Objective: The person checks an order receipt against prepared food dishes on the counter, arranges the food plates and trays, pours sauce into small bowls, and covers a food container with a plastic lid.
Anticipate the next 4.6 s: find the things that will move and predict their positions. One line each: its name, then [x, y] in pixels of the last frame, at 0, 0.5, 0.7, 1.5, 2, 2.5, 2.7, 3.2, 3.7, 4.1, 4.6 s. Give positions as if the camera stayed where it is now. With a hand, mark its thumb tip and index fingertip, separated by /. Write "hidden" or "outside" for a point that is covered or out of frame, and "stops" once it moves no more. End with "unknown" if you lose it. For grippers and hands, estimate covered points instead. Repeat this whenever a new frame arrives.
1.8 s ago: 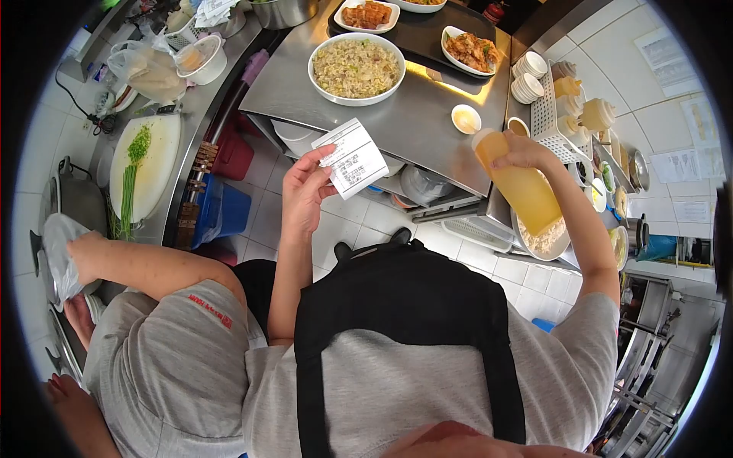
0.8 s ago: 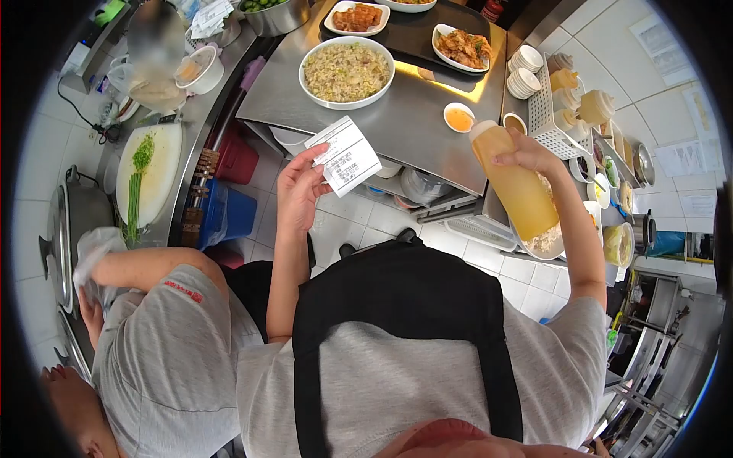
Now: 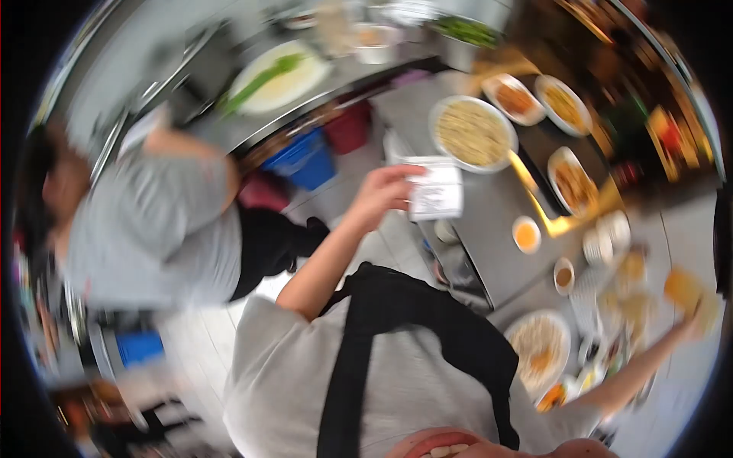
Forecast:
long printed order receipt: [434, 188] [434, 177] [445, 172] [463, 197] [460, 186] [450, 179] [446, 173] [433, 147] [428, 124] [446, 105] [427, 41]
squeeze bottle of yellow sauce: [689, 295] [656, 287] [653, 284] [648, 271] stops
small bowl of orange sauce: [526, 235] [526, 235] [526, 235] [526, 235] [526, 235] [526, 235] [526, 235] [528, 230] [563, 224] stops
left hand: [410, 186]/[424, 174] [412, 176]/[423, 165] [422, 168]/[433, 156] [443, 191]/[456, 181] [443, 176]/[457, 171] [434, 163]/[449, 164] [430, 157]/[446, 158] [416, 131]/[432, 132] [409, 111]/[425, 110] [427, 100]/[441, 93] [403, 45]/[391, 13]
right hand: [701, 299]/[706, 297] [660, 290]/[666, 286] [657, 287]/[662, 281] [637, 302]/[645, 301] [676, 311]/[679, 305] [538, 228]/[539, 226] [531, 232]/[534, 230] [516, 232]/[549, 211] [549, 225]/[577, 214] [573, 210]/[574, 217] [440, 53]/[445, 39]

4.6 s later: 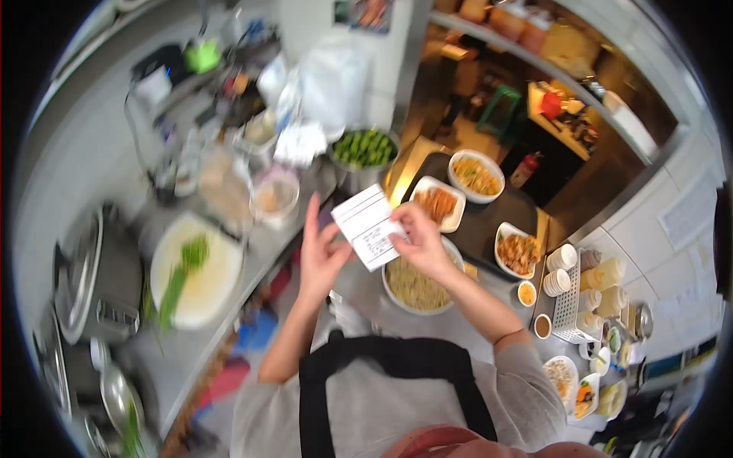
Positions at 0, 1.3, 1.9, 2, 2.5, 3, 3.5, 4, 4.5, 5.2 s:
white dish of fried chicken: [517, 251] [517, 251] [517, 251] [517, 251] [517, 251] [517, 251] [514, 252] [513, 252] [522, 213] [524, 205]
left hand: [351, 246]/[315, 198] [275, 196]/[275, 178] [275, 200]/[274, 181] [275, 199]/[274, 179] [327, 228]/[321, 205] [374, 282]/[369, 268] [394, 290]/[384, 273] [395, 292]/[389, 274] [390, 283]/[384, 272] [414, 209]/[407, 198]
right hand: [390, 236]/[391, 218] outside outside outside [674, 92]/[683, 98] [609, 161]/[604, 157] [538, 269]/[535, 269] [531, 267]/[530, 268] [535, 227]/[532, 231] [487, 190]/[488, 189]

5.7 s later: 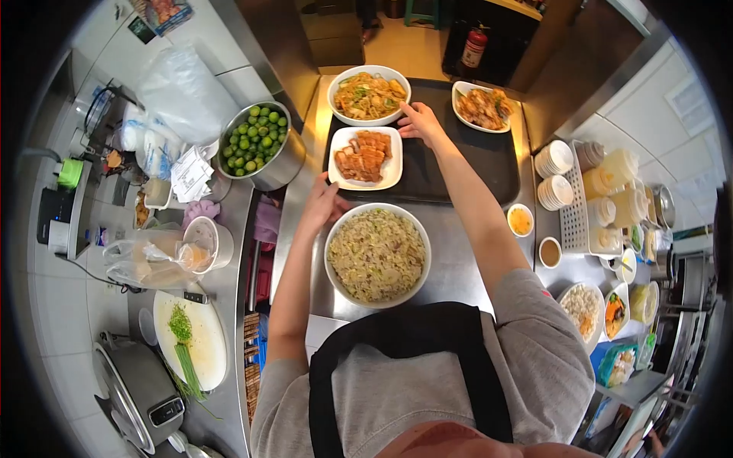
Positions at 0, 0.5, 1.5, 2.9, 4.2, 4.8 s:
large bowl of fried rice: [378, 255] [388, 256] [463, 169] stops
large bowl of garlic-topped white rice: [581, 313] [581, 313] [581, 313] [581, 313] [521, 337] [448, 313]
left hand: [333, 188]/[330, 176] [359, 291]/[350, 262] [419, 222]/[409, 205] [309, 273]/[327, 275] [486, 349]/[488, 328] [404, 344]/[405, 319]
right hand: [407, 106]/[408, 111] [501, 121]/[500, 121] [530, 219]/[527, 213] [445, 271]/[434, 280] [536, 375]/[546, 357] [603, 330]/[602, 331]

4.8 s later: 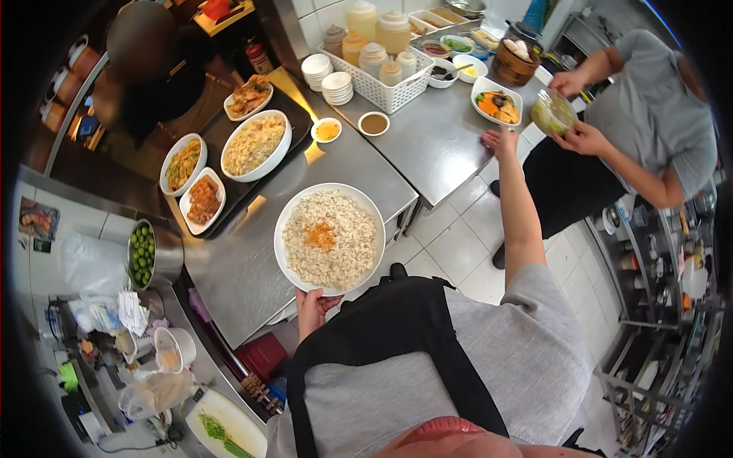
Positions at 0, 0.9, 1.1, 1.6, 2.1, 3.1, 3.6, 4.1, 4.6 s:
large bowl of garlic-topped white rice: [330, 238] [255, 274] [245, 276] stops
square dish of mixed vegetables: [497, 104] [433, 152] [367, 192] [306, 222] stops
left hand: [318, 289]/[309, 272] [268, 318]/[259, 306] [259, 318]/[250, 306] stops
right hand: [502, 124]/[508, 127] [463, 160]/[464, 150] [401, 193]/[399, 178] [341, 219]/[340, 201] [351, 205]/[346, 199] [352, 207]/[349, 203] [348, 205]/[348, 209] stops

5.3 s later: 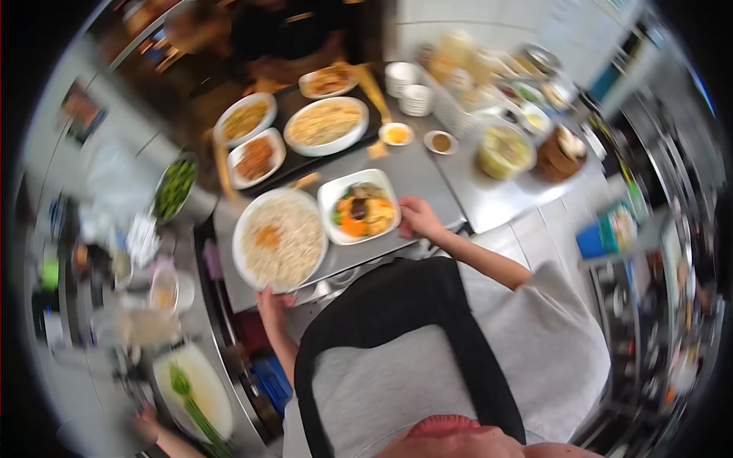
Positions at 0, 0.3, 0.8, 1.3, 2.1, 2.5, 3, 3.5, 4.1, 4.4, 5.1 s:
large bowl of garlic-topped white rice: [279, 240] [278, 241] [281, 238] [281, 239] [288, 228] stops
left hand: [267, 284]/[267, 276] [266, 285]/[266, 278] [267, 285]/[259, 277] [268, 286]/[260, 277] [251, 304]/[240, 287] [236, 313]/[229, 295] [229, 286]/[217, 269] [135, 373]/[139, 371] [221, 283]/[211, 271] [228, 278]/[215, 265] [195, 291]/[200, 278]
right hand: [401, 207]/[396, 210] [404, 212]/[399, 214] [400, 215]/[399, 220] [399, 216]/[396, 222] [318, 153]/[318, 152] [260, 183]/[261, 160] [165, 148]/[164, 125] unknown

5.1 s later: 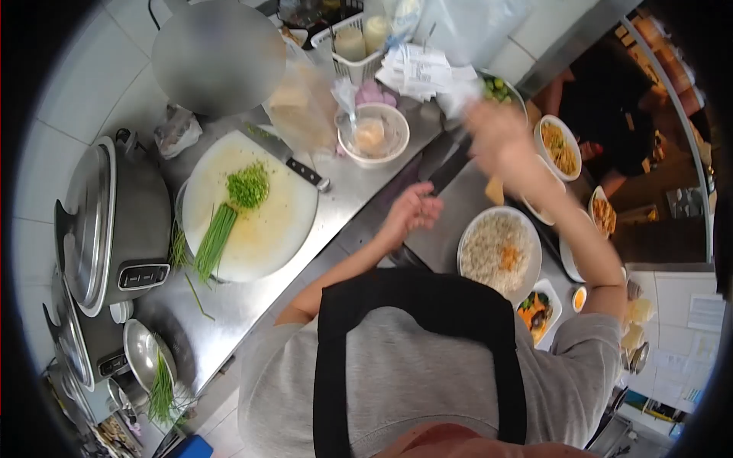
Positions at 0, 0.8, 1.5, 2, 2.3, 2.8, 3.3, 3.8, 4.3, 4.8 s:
short printed order receipt: [460, 97] [430, 233] [430, 232] [429, 233] [429, 232] [426, 223] [563, 71] hidden hidden hidden
left hand: [420, 197]/[431, 192] [414, 235]/[429, 224] [414, 233]/[429, 222] [415, 233]/[429, 223] [414, 233]/[428, 222] [411, 223]/[423, 197] [408, 211]/[397, 165] [359, 242]/[351, 223] [322, 263]/[323, 256] [320, 250]/[311, 243]
right hand: [485, 143]/[477, 110] [427, 270]/[429, 251] [421, 275]/[424, 251] [414, 275]/[418, 251] [416, 275]/[418, 252] [443, 253]/[463, 226] [585, 94]/[583, 78] unknown

